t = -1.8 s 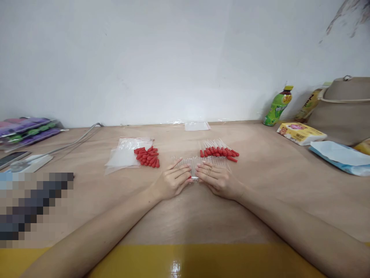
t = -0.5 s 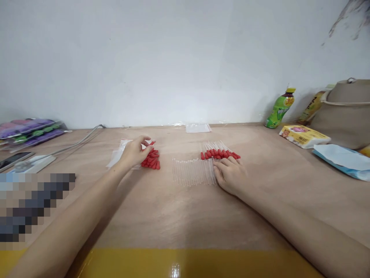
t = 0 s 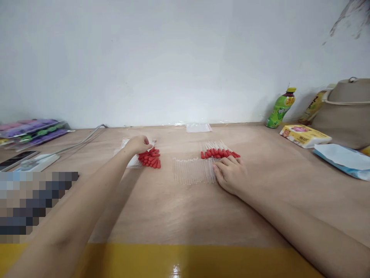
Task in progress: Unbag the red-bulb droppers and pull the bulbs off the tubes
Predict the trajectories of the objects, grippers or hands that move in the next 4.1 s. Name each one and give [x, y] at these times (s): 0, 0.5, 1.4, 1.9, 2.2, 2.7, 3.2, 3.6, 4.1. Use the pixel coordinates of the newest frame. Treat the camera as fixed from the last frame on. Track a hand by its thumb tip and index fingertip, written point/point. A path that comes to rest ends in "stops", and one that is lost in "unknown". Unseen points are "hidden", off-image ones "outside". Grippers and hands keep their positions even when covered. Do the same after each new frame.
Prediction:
red rubber bulb: [203, 155] [203, 155] [197, 153] [185, 172] [186, 176] [192, 180] [191, 183] [189, 185] [175, 167]
clear dropper tube: hidden hidden [197, 144] [196, 171] [198, 175] [198, 180] [197, 184] [196, 185] [211, 165]
left hand: [153, 146]/[147, 146] [178, 147]/[175, 148] [197, 150]/[195, 157] [182, 176]/[183, 175] [188, 178]/[190, 171] [193, 181]/[195, 179] [192, 184]/[194, 184] [191, 186]/[192, 186] [174, 169]/[177, 166]
right hand: [215, 166]/[217, 169] [213, 167]/[214, 171] [213, 187]/[208, 165] [199, 177]/[197, 163] [200, 176]/[197, 173] [200, 182]/[194, 177] [201, 186]/[196, 181] [204, 187]/[196, 183] [212, 165]/[208, 159]

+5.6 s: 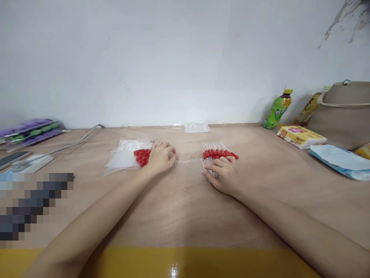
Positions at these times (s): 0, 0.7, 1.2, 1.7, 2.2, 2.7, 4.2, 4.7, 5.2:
red rubber bulb: [205, 155] [206, 154] [183, 163] [186, 176] [190, 181] [188, 181] hidden hidden hidden
clear dropper tube: hidden [203, 146] [194, 154] [198, 176] [196, 179] [195, 181] [205, 170] hidden hidden
red rubber bulb: hidden hidden hidden [204, 155] [204, 155] [204, 155] [204, 155] [204, 155] [193, 153]
left hand: [176, 154]/[175, 154] [210, 154]/[203, 157] [181, 166]/[180, 165] [184, 179]/[184, 173] [192, 180]/[195, 178] [190, 182]/[193, 180] [159, 155]/[159, 158] [194, 150]/[190, 151] [196, 149]/[193, 152]
right hand: [205, 171]/[206, 169] [207, 171]/[209, 173] [207, 168]/[210, 151] [199, 178]/[195, 174] [198, 181]/[191, 174] [200, 183]/[191, 179] [203, 169]/[206, 168] [207, 168]/[211, 172] [208, 168]/[210, 169]

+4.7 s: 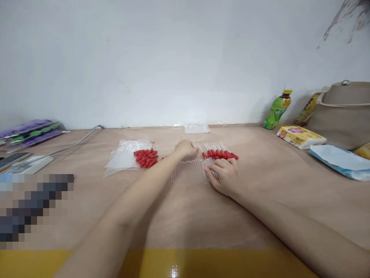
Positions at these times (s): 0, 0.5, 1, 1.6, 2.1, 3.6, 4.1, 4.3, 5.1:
red rubber bulb: [204, 155] [194, 153] [182, 176] [188, 180] [187, 183] hidden hidden hidden hidden
clear dropper tube: hidden [193, 142] [195, 176] [195, 179] [194, 183] [205, 169] hidden hidden hidden
left hand: [194, 151]/[191, 152] [196, 150]/[193, 152] [182, 178]/[183, 176] [191, 182]/[193, 176] [189, 185]/[191, 184] [167, 155]/[168, 159] [163, 154]/[163, 157] [161, 156]/[160, 159] [215, 158]/[214, 149]
right hand: [207, 168]/[211, 173] [209, 168]/[211, 170] [199, 180]/[195, 165] [198, 183]/[192, 175] [200, 186]/[192, 181] [207, 167]/[206, 169] [195, 179]/[199, 172] [196, 180]/[199, 172] [209, 175]/[216, 180]

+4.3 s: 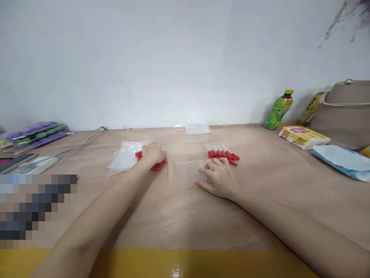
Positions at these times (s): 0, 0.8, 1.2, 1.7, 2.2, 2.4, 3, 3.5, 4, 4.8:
red rubber bulb: [210, 154] [210, 154] [208, 148] [180, 173] [185, 179] [187, 179] [189, 184] [187, 186] [159, 146] hidden
clear dropper tube: hidden hidden hidden [195, 170] [198, 178] [196, 179] [195, 184] [195, 186] [201, 163] hidden
left hand: [162, 156]/[161, 160] [216, 158]/[215, 150] [212, 151]/[213, 150] [176, 175]/[177, 173] [187, 184]/[190, 176] [189, 182]/[192, 178] [189, 185]/[193, 184] [188, 186]/[191, 186] [160, 149]/[163, 147] [179, 149]/[176, 151]
right hand: [196, 181]/[200, 173] [210, 175]/[217, 181] [210, 175]/[218, 181] [203, 175]/[202, 160] [203, 176]/[202, 177] [200, 180]/[199, 178] [200, 186]/[193, 183] [202, 188]/[196, 184] [205, 168]/[200, 164] [194, 185]/[197, 177]

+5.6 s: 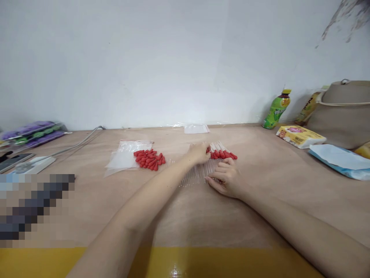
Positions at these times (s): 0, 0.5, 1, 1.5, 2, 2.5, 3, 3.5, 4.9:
red rubber bulb: [208, 150] [180, 167] [182, 179] [185, 181] [185, 183] [185, 183] [173, 173] [154, 147] hidden
clear dropper tube: hidden [193, 157] [195, 179] [193, 180] [193, 182] [194, 183] [201, 166] [202, 167] hidden
left hand: [210, 153]/[210, 151] [176, 171]/[181, 168] [179, 182]/[186, 173] [187, 182]/[192, 176] [187, 183]/[190, 181] [185, 184]/[189, 183] [171, 173]/[176, 170] [157, 148]/[155, 144] [176, 175]/[180, 166]
right hand: [208, 177]/[213, 182] [205, 172]/[204, 157] [200, 181]/[195, 177] [196, 182]/[191, 175] [199, 183]/[193, 181] [201, 184]/[196, 182] [208, 169]/[206, 168] [203, 168]/[200, 166] [213, 153]/[212, 152]

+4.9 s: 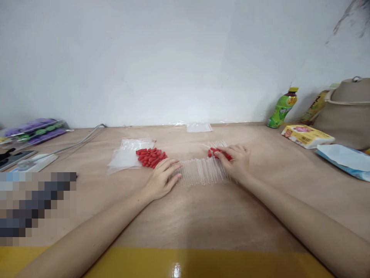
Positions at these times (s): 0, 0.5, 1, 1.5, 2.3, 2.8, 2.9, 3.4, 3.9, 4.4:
red rubber bulb: [216, 151] [197, 173] [196, 179] [198, 181] [228, 152] [241, 155] [240, 157] [239, 157] hidden hidden
clear dropper tube: [206, 146] [186, 172] [190, 178] [192, 181] [170, 160] [172, 164] [173, 165] hidden hidden hidden
red-bulb dropper: hidden hidden hidden hidden hidden hidden hidden [238, 154] [238, 154] [237, 140]
left hand: [179, 174]/[183, 165] [184, 174]/[188, 170] [186, 178]/[191, 177] [188, 182]/[192, 179] [165, 164]/[169, 160] [170, 165]/[173, 165] [172, 167]/[175, 167] [178, 175]/[177, 167] [178, 182]/[178, 168] [173, 177]/[174, 166]
right hand: [217, 153]/[216, 151] [200, 176]/[197, 170] [197, 179]/[196, 178] [202, 183]/[196, 179] [230, 152]/[229, 149] [240, 154]/[243, 155] [238, 158]/[241, 158] [241, 153]/[242, 155] [235, 153]/[240, 158] [241, 145]/[243, 149]

